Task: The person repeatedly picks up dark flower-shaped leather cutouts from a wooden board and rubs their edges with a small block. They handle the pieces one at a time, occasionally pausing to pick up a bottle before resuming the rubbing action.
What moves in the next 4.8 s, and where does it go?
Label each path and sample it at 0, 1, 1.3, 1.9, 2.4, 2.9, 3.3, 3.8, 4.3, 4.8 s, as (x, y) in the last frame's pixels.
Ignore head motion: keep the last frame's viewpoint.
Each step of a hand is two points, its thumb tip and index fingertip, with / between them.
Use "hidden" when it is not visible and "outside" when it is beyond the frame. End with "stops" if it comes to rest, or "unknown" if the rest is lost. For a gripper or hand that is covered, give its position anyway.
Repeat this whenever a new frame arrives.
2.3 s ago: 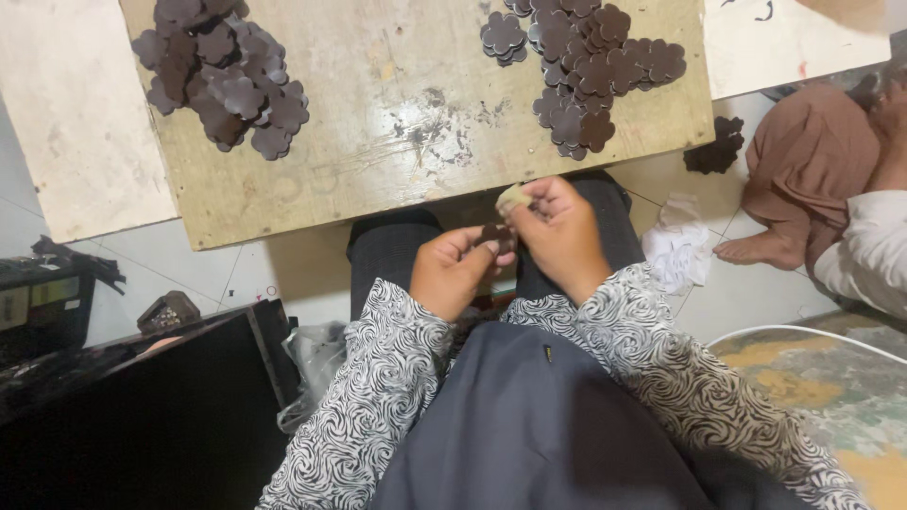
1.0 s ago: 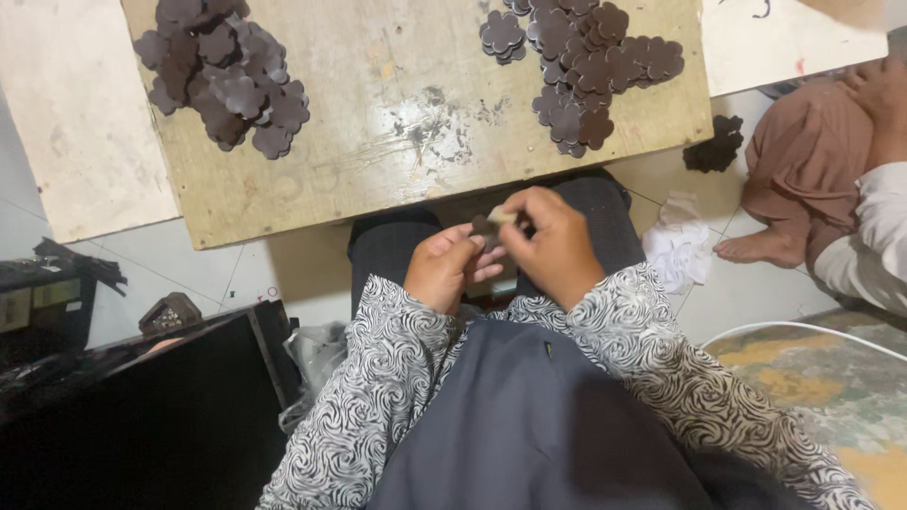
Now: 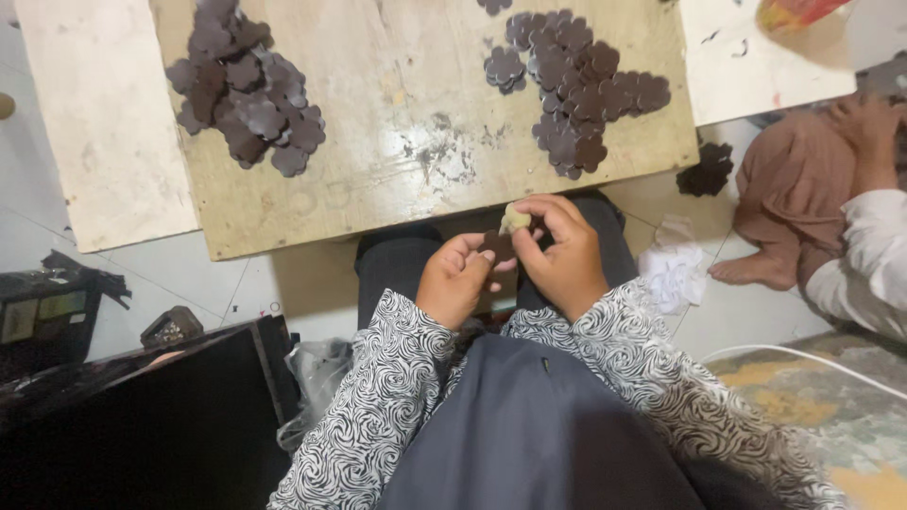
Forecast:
small pale yellow block: (516, 218) (517, 246) (663, 149) (571, 242) (546, 244) (619, 221) (640, 178) (592, 183) (478, 202) (468, 216)
dark flower-shaped leather cutout: (497, 246) (510, 222) (524, 194) (522, 195) (513, 170) (532, 174) (558, 195) (525, 194) (492, 221) (495, 193)
left hand: (489, 256)/(499, 245) (532, 207)/(569, 132) (514, 234)/(542, 163) (507, 217)/(563, 163) (466, 189)/(530, 158) (488, 187)/(554, 157) (518, 200)/(558, 170) (539, 220)/(543, 178) (489, 211)/(519, 185) (460, 213)/(496, 178)
right hand: (519, 228)/(521, 208) (551, 266)/(575, 188) (689, 164)/(697, 74) (587, 276)/(602, 228) (556, 282)/(579, 243) (611, 223)/(637, 171) (637, 177)/(643, 131) (585, 201)/(589, 152) (521, 222)/(499, 186) (505, 229)/(483, 198)

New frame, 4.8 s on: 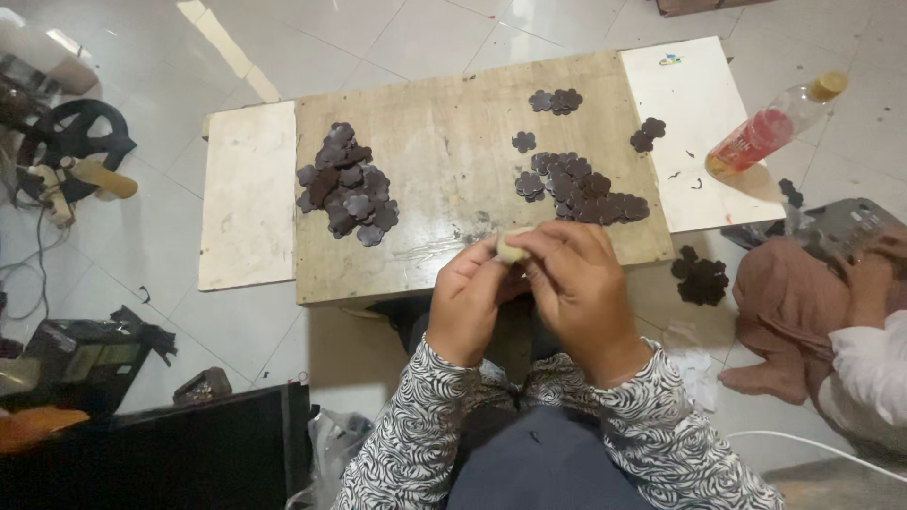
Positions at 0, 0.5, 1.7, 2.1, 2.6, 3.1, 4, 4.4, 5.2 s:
small pale yellow block: (513, 246) (554, 241) (627, 222) (627, 229) (606, 244) (615, 221) (578, 235) (609, 221) (584, 226)
dark flower-shaped leather cutout: (526, 246) (527, 234) (574, 232) (569, 236) (580, 241) (574, 239) (553, 232) (553, 235) (561, 239)
left hand: (504, 254)/(527, 237) (516, 249)/(535, 222) (555, 243)/(573, 219) (553, 250)/(569, 232) (578, 251)/(580, 233) (568, 246)/(574, 223) (537, 245)/(555, 224) (538, 239)/(550, 223) (561, 254)/(564, 234)
right hand: (532, 257)/(522, 235) (560, 255)/(563, 232) (629, 240)/(634, 215) (627, 244)/(636, 222) (601, 251)/(603, 234) (615, 237)/(624, 211) (588, 257)/(589, 232) (615, 239)/(619, 217) (592, 235)/(589, 217)

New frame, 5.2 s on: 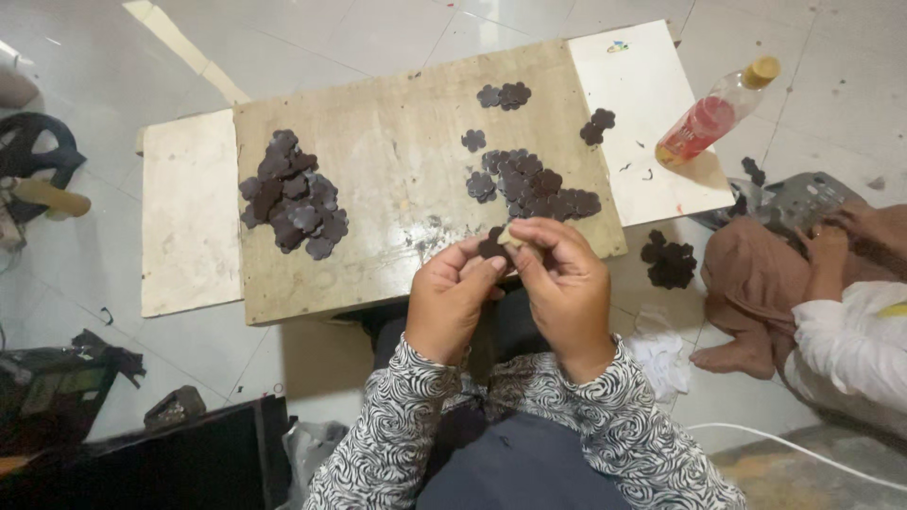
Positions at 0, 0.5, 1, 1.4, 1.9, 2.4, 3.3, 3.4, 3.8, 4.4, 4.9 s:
small pale yellow block: (510, 237) (506, 235) (498, 258) (522, 234) (496, 272) (526, 236) (533, 235) (523, 239) (531, 241) (499, 246) (496, 254)
dark flower-shaped leather cutout: (495, 248) (500, 257) (496, 238) (496, 248) (490, 244) (505, 260) (494, 248) (500, 251) (501, 245) (489, 237) (470, 241)
left hand: (494, 265)/(499, 243) (497, 266)/(504, 241) (483, 248)/(495, 234) (485, 248)/(494, 230) (471, 247)/(490, 227) (490, 263)/(506, 244) (479, 247)/(493, 231) (490, 254)/(500, 238) (501, 258)/(506, 240) (478, 249)/(489, 232) (452, 246)/(465, 238)
right hand: (518, 246)/(515, 227) (521, 239)/(516, 225) (513, 267)/(509, 250) (522, 250)/(519, 230) (516, 276)/(505, 261) (541, 242)/(537, 220) (529, 248)/(544, 222) (518, 257)/(530, 228) (527, 248)/(536, 229) (518, 266)/(510, 246) (510, 271)/(507, 258)

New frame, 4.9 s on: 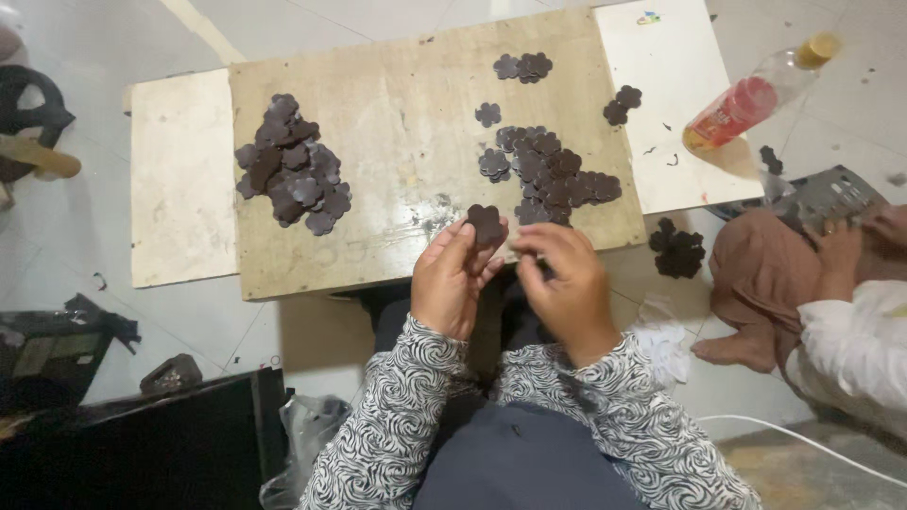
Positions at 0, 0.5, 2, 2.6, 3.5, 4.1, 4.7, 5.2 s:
small pale yellow block: (513, 241) (518, 278) (842, 20) (819, 41) (841, 59) (855, 70) hidden hidden
dark flower-shaped leather cutout: (485, 225) (304, 166) hidden hidden hidden hidden hidden hidden
plastic bottle with red label and yellow cap: (751, 99) (751, 99) (751, 99) (745, 100) (742, 101) (738, 108) (793, 71) (707, 93)
left hand: (465, 230)/(478, 221) (304, 175)/(309, 173) (471, 183)/(420, 160) stops
right hand: (528, 259)/(524, 246) (520, 274)/(520, 265) (851, 39)/(853, 4) (797, 52)/(836, 19) (800, 46)/(825, 17) (843, 60)/(871, 40) (773, 110)/(769, 94) (836, 74)/(831, 67)

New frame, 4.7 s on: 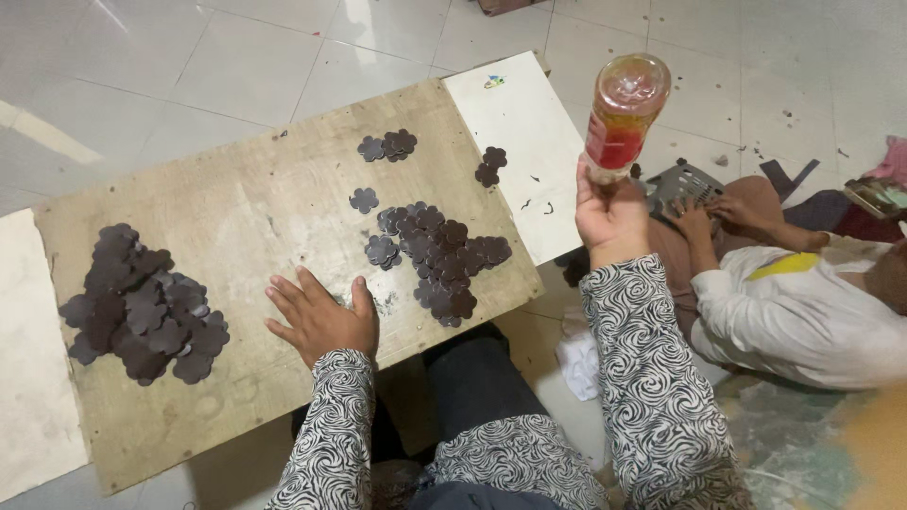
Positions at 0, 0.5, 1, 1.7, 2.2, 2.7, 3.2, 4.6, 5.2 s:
small pale yellow block: hidden hidden (654, 123) (651, 115) (649, 110) (619, 120) hidden (609, 126) (683, 134)
plastic bottle with red label and yellow cap: (622, 118) (559, 147) (572, 157) (641, 110) (586, 147) (580, 160) (664, 123) (566, 161) (571, 161)
right hand: (616, 158)/(610, 145) (655, 129)/(650, 121) (643, 126)/(656, 109) (645, 153)/(629, 141) (639, 108)/(656, 87) (606, 125)/(621, 102) (644, 160)/(636, 151) (592, 132)/(604, 105) (671, 126)/(681, 116)

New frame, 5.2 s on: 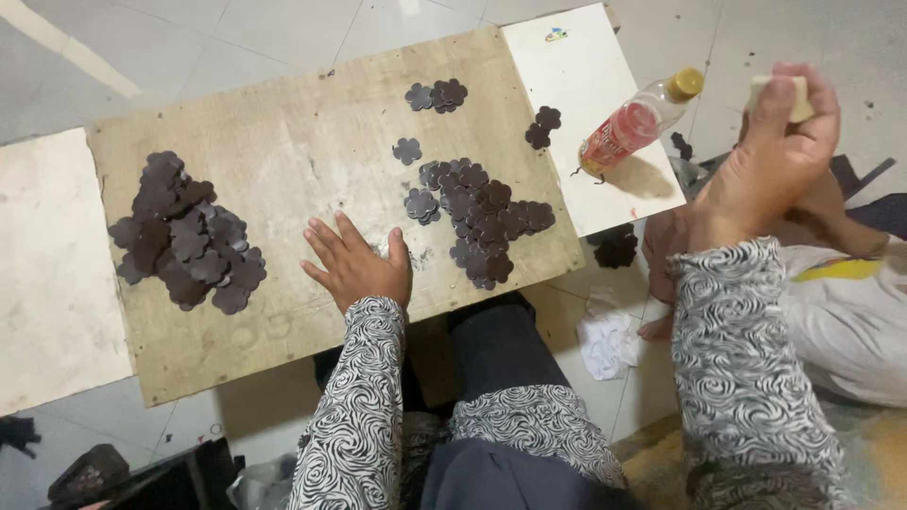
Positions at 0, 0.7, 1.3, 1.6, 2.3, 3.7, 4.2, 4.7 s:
small pale yellow block: (781, 99) (554, 315) (588, 320) (604, 323) (589, 320) (598, 329) (609, 334) (572, 304)
dark flower-shaped leather cutout: (421, 204) (421, 204) (420, 201) (426, 203) (411, 210) (398, 242) (392, 257) (484, 293)
left hand: (395, 234)/(333, 216) (410, 232)/(389, 218) (427, 221)/(405, 194) (436, 224)/(423, 199) (421, 220)/(409, 220) (395, 253)/(388, 234) (394, 267)/(388, 249) (467, 308)/(465, 301)
right hand: (769, 88)/(781, 78) (553, 309)/(551, 298) (582, 315)/(582, 302) (599, 318)/(599, 306) (578, 314)/(581, 305) (585, 322)/(590, 311) (606, 322)/(606, 313) (605, 299)/(571, 266)

